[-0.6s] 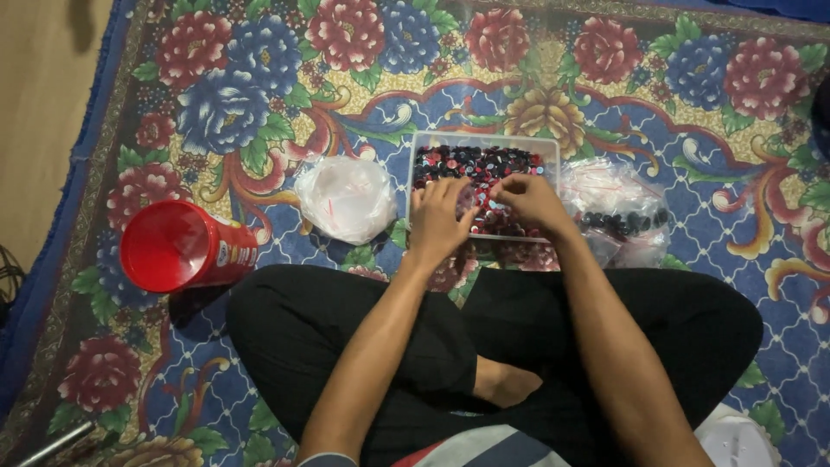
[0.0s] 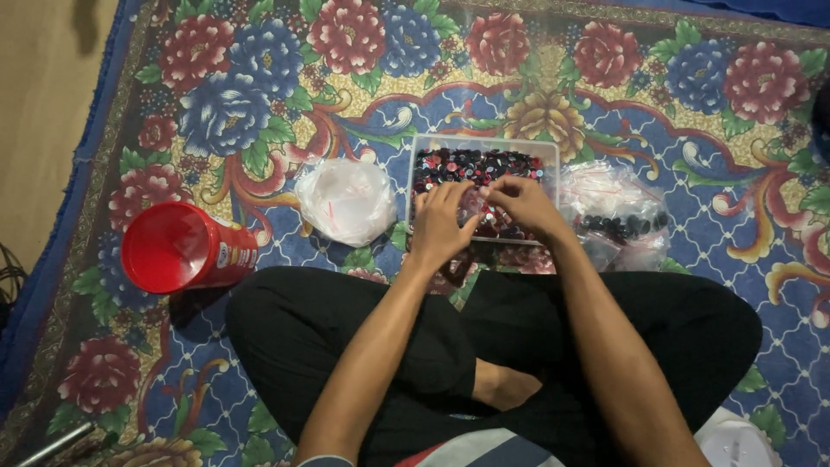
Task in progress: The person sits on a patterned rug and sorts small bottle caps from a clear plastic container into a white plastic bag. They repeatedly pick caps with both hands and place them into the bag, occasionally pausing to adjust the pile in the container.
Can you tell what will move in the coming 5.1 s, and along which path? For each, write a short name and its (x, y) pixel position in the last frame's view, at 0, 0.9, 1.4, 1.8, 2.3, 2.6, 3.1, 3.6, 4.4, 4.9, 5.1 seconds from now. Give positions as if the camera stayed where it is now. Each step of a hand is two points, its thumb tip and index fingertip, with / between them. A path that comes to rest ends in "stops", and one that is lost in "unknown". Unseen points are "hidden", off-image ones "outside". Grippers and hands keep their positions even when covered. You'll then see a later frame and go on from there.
small clear zip bag with red caps: (473, 204) (472, 211) (471, 205) (475, 202) (614, 178) (646, 223) stops
small clear zip bag: hidden hidden hidden hidden hidden (313, 175) (354, 152) (459, 192) (473, 186) stops
left hand: (475, 220)/(473, 183) (469, 198)/(470, 198) (462, 190)/(463, 188) (462, 188)/(462, 185) (335, 189)/(325, 120) (334, 218)/(337, 205) (349, 169)/(353, 161) (454, 195)/(445, 182) (473, 195)/(471, 190) stops
right hand: (482, 197)/(484, 196) (474, 208)/(474, 199) (477, 199)/(479, 193) (489, 193)/(486, 186) (624, 141)/(620, 144) (643, 180)/(637, 181) (593, 144)/(605, 121) (472, 217)/(467, 203) (469, 208)/(475, 197) stops

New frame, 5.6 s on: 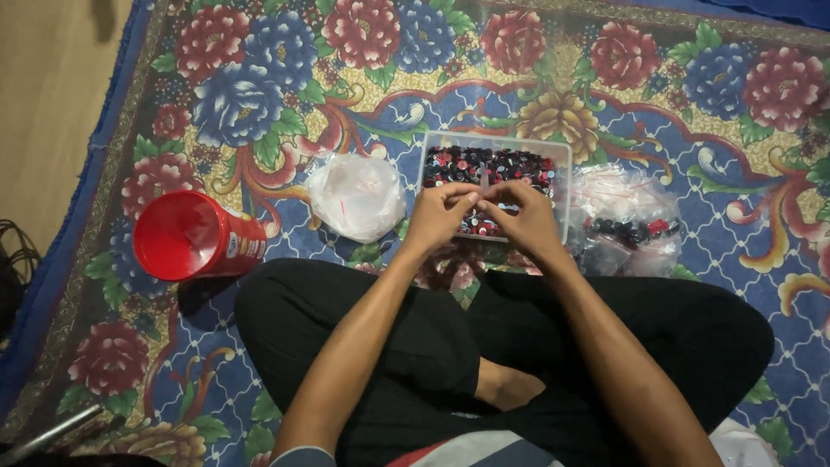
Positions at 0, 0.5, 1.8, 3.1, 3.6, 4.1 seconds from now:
small clear zip bag: (484, 180) (482, 181) (480, 181) (473, 204) (482, 204) (488, 204)
left hand: (477, 196)/(482, 186) (479, 194)/(480, 184) (482, 195)/(484, 185) (467, 209)/(462, 213) (483, 224)/(488, 174) (479, 212)/(493, 178)
right hand: (478, 206)/(486, 194) (481, 204)/(487, 192) (481, 203)/(484, 191) (485, 214)/(472, 206) (491, 208)/(477, 198) (496, 209)/(490, 203)

